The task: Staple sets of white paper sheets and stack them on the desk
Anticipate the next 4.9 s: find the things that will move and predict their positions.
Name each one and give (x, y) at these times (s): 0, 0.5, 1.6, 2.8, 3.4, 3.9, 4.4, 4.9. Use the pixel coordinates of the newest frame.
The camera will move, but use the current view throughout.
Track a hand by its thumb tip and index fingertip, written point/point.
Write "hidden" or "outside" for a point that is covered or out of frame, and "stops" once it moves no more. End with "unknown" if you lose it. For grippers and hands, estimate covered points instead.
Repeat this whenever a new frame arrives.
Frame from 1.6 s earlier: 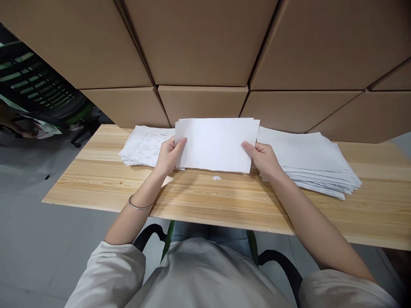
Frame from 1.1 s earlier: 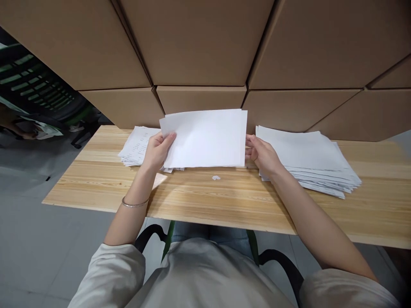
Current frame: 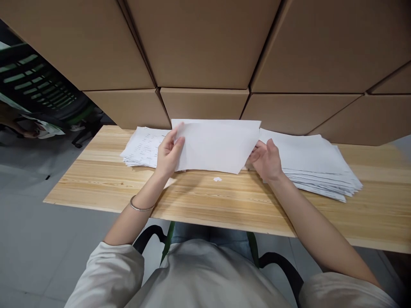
set of white paper sheets: (216, 145) (225, 152) (223, 155) (221, 184) (221, 184) (221, 184) (219, 191) (209, 157)
left hand: (184, 138)/(180, 123) (198, 149)/(200, 140) (197, 146)/(198, 151) (195, 160)/(199, 156) (195, 159)/(199, 155) (197, 158)/(201, 154) (195, 162)/(199, 157) (190, 144)/(187, 136)
right hand: (261, 138)/(245, 145) (243, 153)/(242, 138) (248, 143)/(246, 150) (239, 164)/(241, 166) (216, 158)/(204, 146) (212, 156)/(203, 150) (210, 163)/(206, 145) (223, 173)/(212, 156)

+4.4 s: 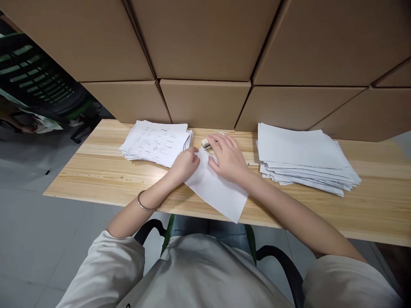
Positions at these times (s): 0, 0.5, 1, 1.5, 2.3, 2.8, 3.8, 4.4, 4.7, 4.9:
set of white paper sheets: (218, 185) (210, 150) (305, 133) (297, 148) (295, 144) stops
set of white paper sheets: (157, 142) (157, 142) (157, 142) (157, 142) (152, 139) (173, 136) (219, 165) (218, 173) (207, 159) (207, 157)
left hand: (195, 157)/(199, 152) (190, 137)/(187, 129) (184, 137)/(187, 134) (184, 145)/(175, 144) (184, 143)/(176, 144) (177, 132)/(177, 136) (204, 158)/(202, 162) (193, 168)/(189, 170) (174, 135)/(176, 136) (169, 126)/(171, 131)
right hand: (210, 156)/(206, 139) (223, 166)/(212, 149) (294, 151)/(279, 138) (289, 162)/(276, 149) (213, 180)/(207, 169) (216, 172)/(213, 170) (237, 160)/(217, 154) (232, 152)/(224, 153) (232, 160)/(226, 165) (236, 166)/(229, 175)

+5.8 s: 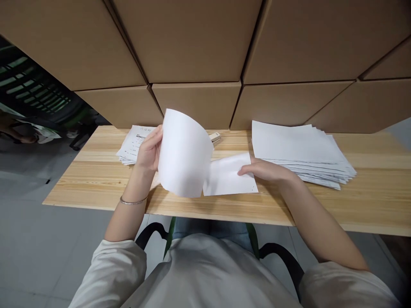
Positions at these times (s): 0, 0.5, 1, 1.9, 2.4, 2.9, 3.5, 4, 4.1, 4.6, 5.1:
set of white paper sheets: (199, 163) (234, 163) (222, 166) (222, 161) (221, 161) (220, 161) (214, 183) (216, 177) stops
left hand: (163, 128)/(165, 133) (191, 148)/(199, 145) (189, 140)/(204, 146) (197, 147)/(198, 134) (196, 146)/(199, 138) (196, 147)/(199, 138) (194, 159)/(195, 159) (194, 155)/(196, 149) (194, 155)/(196, 148) stops
right hand: (239, 174)/(236, 170) (320, 129)/(322, 135) (236, 149)/(241, 152) (243, 147)/(245, 146) (242, 148)/(243, 148) (243, 148)/(248, 144) (232, 170)/(242, 175) (236, 158)/(237, 161) (232, 151)/(227, 147) (213, 152)/(197, 145) (211, 152)/(197, 145)

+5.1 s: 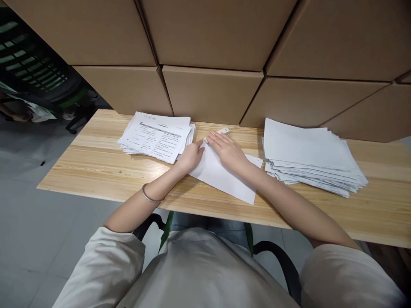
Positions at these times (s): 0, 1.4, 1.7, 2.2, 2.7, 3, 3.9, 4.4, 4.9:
set of white paper sheets: (225, 174) (305, 140) (309, 144) stops
set of white paper sheets: (157, 135) (157, 135) (157, 135) (157, 135) (157, 135) (159, 129) (164, 130) (164, 131) (173, 125)
left hand: (203, 148)/(206, 141) (195, 133)/(192, 120) (188, 129)/(187, 119) (179, 126)/(181, 123) (185, 141)/(175, 139) (185, 139)/(177, 142) (178, 138)/(180, 132) (184, 135)/(183, 134) (168, 119)/(166, 120)
right hand: (219, 148)/(205, 139) (295, 159)/(282, 141) (307, 160)/(289, 145) (293, 157)/(284, 145) (271, 150)/(263, 145) (241, 158)/(235, 162) (223, 161)/(218, 172) (223, 160)/(217, 171) (223, 159)/(217, 161)

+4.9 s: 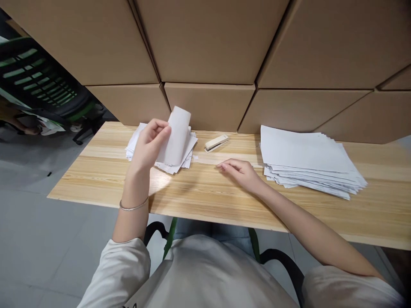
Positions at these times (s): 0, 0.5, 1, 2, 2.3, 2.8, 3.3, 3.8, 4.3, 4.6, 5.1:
set of white paper sheets: (175, 139) (226, 166) (229, 181) (240, 160) (239, 151) (238, 151) (234, 165) (226, 186) (227, 182) stops
left hand: (170, 130)/(168, 131) (189, 136)/(186, 142) (189, 151)/(182, 148) (201, 147)/(197, 153) (205, 148)/(196, 141) (208, 149)/(208, 143) (208, 152)/(209, 156) (201, 164)/(197, 169) (198, 157)/(198, 160) (199, 158)/(197, 152) (201, 158)/(202, 150)
right hand: (223, 165)/(217, 167) (243, 156)/(240, 153) (241, 165)/(237, 164) (254, 154)/(251, 155) (272, 150)/(264, 146) (256, 151)/(256, 153) (256, 151)/(251, 154) (240, 168)/(236, 165) (242, 166)/(238, 163) (244, 165)/(241, 162) (228, 155)/(213, 144)

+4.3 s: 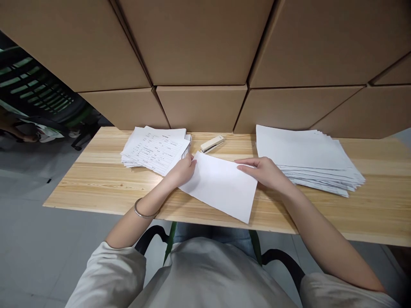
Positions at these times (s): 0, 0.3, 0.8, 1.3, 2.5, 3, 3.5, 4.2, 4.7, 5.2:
set of white paper sheets: (222, 185) (224, 184) (221, 183) (222, 184) (248, 151) (293, 146) (290, 148) stops
set of white paper sheets: (159, 151) (159, 151) (159, 151) (159, 151) (159, 151) (159, 151) (159, 151) (154, 149) (170, 154) (167, 157)
left hand: (194, 160)/(194, 162) (195, 160)/(193, 154) (196, 160)/(197, 152) (196, 161)/(197, 153) (195, 149)/(196, 144) (182, 143)/(183, 142) (184, 154)/(174, 151) (179, 147)/(181, 150) (198, 161)/(201, 155) (192, 161)/(196, 153)
right hand: (238, 167)/(234, 164) (240, 165)/(237, 163) (223, 156)/(208, 146) (212, 157)/(200, 152) (243, 170)/(226, 153) (296, 158)/(282, 145) (274, 159)/(268, 149) (211, 163)/(205, 162) (198, 159)/(198, 160) (201, 161)/(203, 170)

